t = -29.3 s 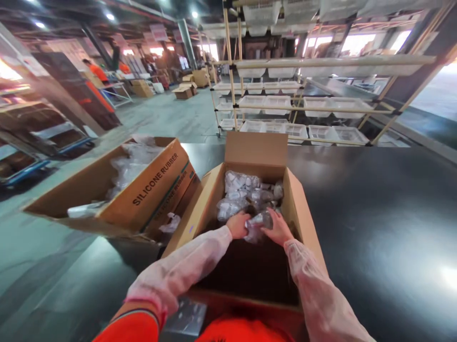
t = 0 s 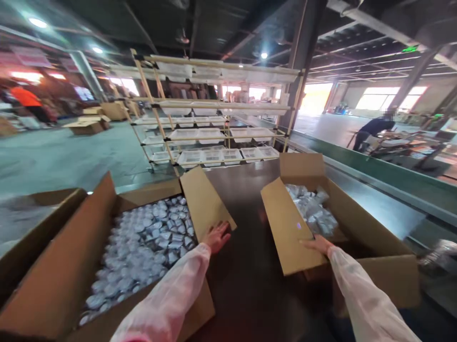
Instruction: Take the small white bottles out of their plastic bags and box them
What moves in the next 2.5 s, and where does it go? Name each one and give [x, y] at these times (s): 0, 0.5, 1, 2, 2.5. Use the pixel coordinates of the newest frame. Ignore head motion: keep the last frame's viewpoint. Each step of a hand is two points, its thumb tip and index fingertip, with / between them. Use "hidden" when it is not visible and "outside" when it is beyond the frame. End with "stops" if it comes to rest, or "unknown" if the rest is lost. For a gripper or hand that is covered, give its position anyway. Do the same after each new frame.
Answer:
cardboard box of bagged bottles: [327, 228] [299, 232] [276, 235] [258, 225] [269, 232]
cardboard box of loose white bottles: [136, 256] [136, 254] [148, 257] [165, 245] [165, 245]
clear plastic bag: hidden hidden hidden [252, 218] [282, 208]
left hand: [227, 234]/[227, 223] [223, 229]/[224, 222] [228, 226]/[219, 218] [263, 273]/[258, 265] [276, 222]/[269, 218]

